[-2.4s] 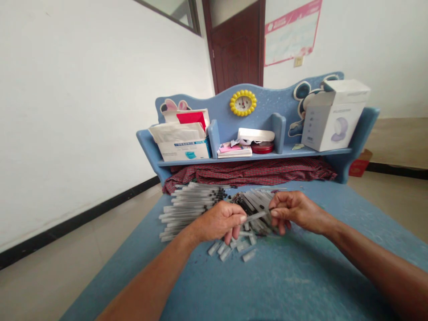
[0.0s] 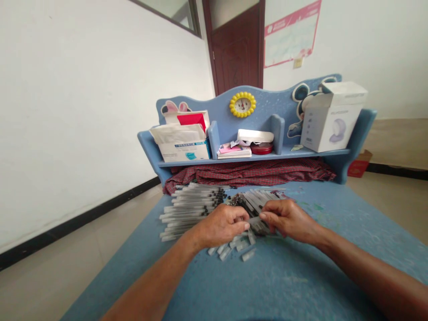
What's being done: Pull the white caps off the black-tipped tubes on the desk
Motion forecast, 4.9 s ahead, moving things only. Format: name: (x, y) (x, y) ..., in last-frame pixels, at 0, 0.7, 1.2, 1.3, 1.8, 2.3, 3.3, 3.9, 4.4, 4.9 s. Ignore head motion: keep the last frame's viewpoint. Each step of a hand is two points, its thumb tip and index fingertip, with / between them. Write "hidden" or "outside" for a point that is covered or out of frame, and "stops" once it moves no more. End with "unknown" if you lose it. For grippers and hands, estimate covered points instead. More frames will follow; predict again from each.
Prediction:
translucent pen tube: (253, 220) (256, 212) (262, 242) (272, 266) (219, 240) hidden hidden hidden hidden hidden
left hand: (246, 226)/(246, 230) (245, 216)/(239, 221) (254, 248)/(233, 259) (257, 275)/(230, 290) (227, 242)/(218, 255) (226, 244)/(222, 245) (193, 240)/(193, 242) (246, 220)/(248, 223) (249, 223)/(251, 227) (249, 222)/(251, 227)
right hand: (260, 215)/(269, 226) (271, 216)/(278, 220) (282, 244)/(291, 251) (299, 273)/(312, 276) (298, 207)/(304, 217) (272, 203)/(281, 209) (278, 205)/(285, 215) (271, 206)/(282, 224) (270, 215)/(276, 224) (269, 215)/(275, 223)

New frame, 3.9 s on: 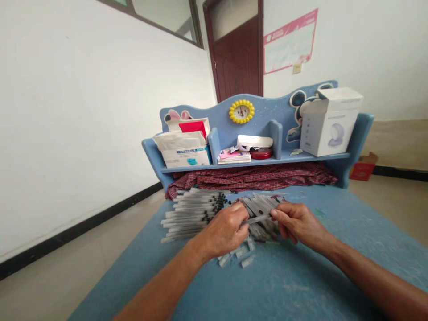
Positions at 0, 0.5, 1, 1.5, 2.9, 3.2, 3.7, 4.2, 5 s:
translucent pen tube: (256, 219) (258, 224) (257, 223) (257, 222) (258, 225) (257, 224) (224, 209) (238, 212) (256, 215)
left hand: (245, 225)/(247, 228) (248, 228)/(250, 232) (248, 228)/(250, 232) (248, 228)/(251, 232) (249, 229)/(250, 234) (247, 228)/(249, 234) (220, 213)/(219, 218) (234, 216)/(236, 222) (243, 221)/(242, 227)
right hand: (270, 211)/(281, 229) (269, 221)/(276, 230) (268, 221)/(275, 229) (267, 220)/(270, 222) (266, 222)/(276, 232) (268, 220)/(275, 224) (284, 199)/(290, 205) (269, 224)/(269, 220) (276, 216)/(280, 223)

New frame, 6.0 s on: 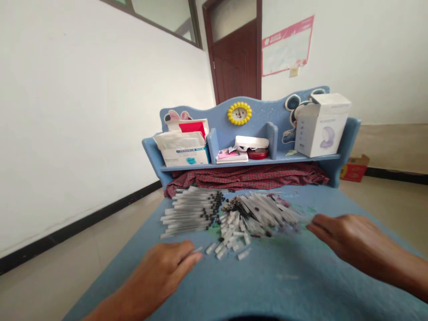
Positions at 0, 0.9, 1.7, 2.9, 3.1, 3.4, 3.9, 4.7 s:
left hand: (197, 254)/(188, 270) (191, 234)/(192, 235) (234, 231)/(235, 232) (245, 227)/(246, 228) stops
right hand: (311, 229)/(322, 239) (277, 202)/(285, 211) (257, 215)/(269, 233) (259, 217)/(265, 229) (260, 218)/(270, 232) (260, 218)/(267, 230) (261, 214)/(268, 230) (257, 219)/(260, 223)

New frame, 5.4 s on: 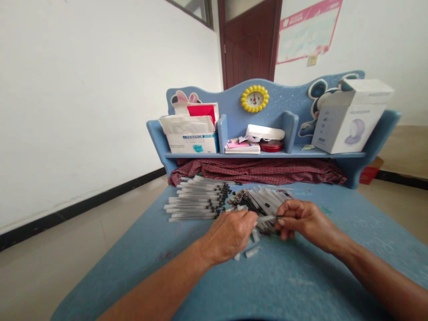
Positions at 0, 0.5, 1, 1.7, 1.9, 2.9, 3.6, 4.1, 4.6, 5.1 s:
translucent pen tube: (265, 218) (265, 217) (229, 196) (249, 210) (250, 211) (259, 213) (263, 208) (263, 214) (263, 222) (267, 234)
left hand: (253, 224)/(253, 227) (252, 222)/(251, 224) (228, 198)/(227, 201) (245, 214)/(245, 215) (245, 215)/(245, 215) (248, 217)/(247, 218) (247, 213)/(246, 214) (252, 216)/(243, 219) (251, 225)/(235, 233) (228, 235)/(208, 244)
right hand: (275, 221)/(279, 218) (278, 214)/(282, 210) (289, 201)/(293, 198) (289, 204)/(288, 206) (289, 201)/(288, 205) (269, 216)/(266, 211) (283, 207)/(286, 212) (280, 217)/(285, 224) (279, 224)/(289, 233) (314, 233)/(325, 245)

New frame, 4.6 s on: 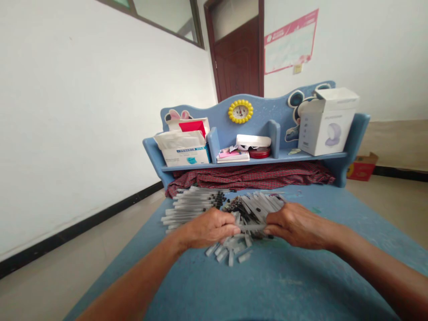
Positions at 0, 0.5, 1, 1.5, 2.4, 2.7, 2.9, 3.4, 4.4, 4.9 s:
translucent pen tube: (251, 227) (252, 238) (229, 235) hidden hidden hidden hidden hidden hidden hidden
left hand: (240, 230)/(226, 240) (216, 241)/(199, 251) (231, 236)/(224, 242) (207, 222)/(206, 226) (194, 229)/(194, 231) (234, 231)/(235, 231) (251, 229)/(249, 230) (249, 232)/(248, 234) stops
right hand: (266, 228)/(277, 236) (294, 234)/(307, 245) (272, 206)/(278, 213) (268, 204)/(277, 211) (272, 206)/(277, 214) (257, 222)/(267, 235) (259, 217)/(273, 232) (256, 228)/(264, 230) (253, 220)/(264, 233) (253, 225)/(260, 229)

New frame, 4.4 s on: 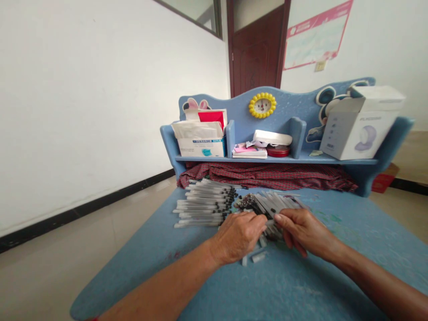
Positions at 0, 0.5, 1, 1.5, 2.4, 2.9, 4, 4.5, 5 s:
translucent pen tube: (270, 223) (270, 223) (270, 224) (264, 220) (268, 218) (242, 204) (268, 214) (273, 228) hidden
left hand: (265, 228)/(263, 228) (265, 229)/(262, 229) (265, 227)/(264, 234) (261, 226)/(260, 226) (261, 224)/(260, 225) (244, 208)/(241, 209) (258, 221)/(257, 219) (264, 228)/(248, 238) (221, 210)/(209, 221)
right hand: (272, 218)/(282, 233) (273, 223)/(278, 228) (274, 223)/(279, 225) (279, 212)/(277, 210) (278, 216)/(285, 226) (292, 211)/(295, 218) (288, 215)/(287, 218) (289, 235)/(297, 244) unknown

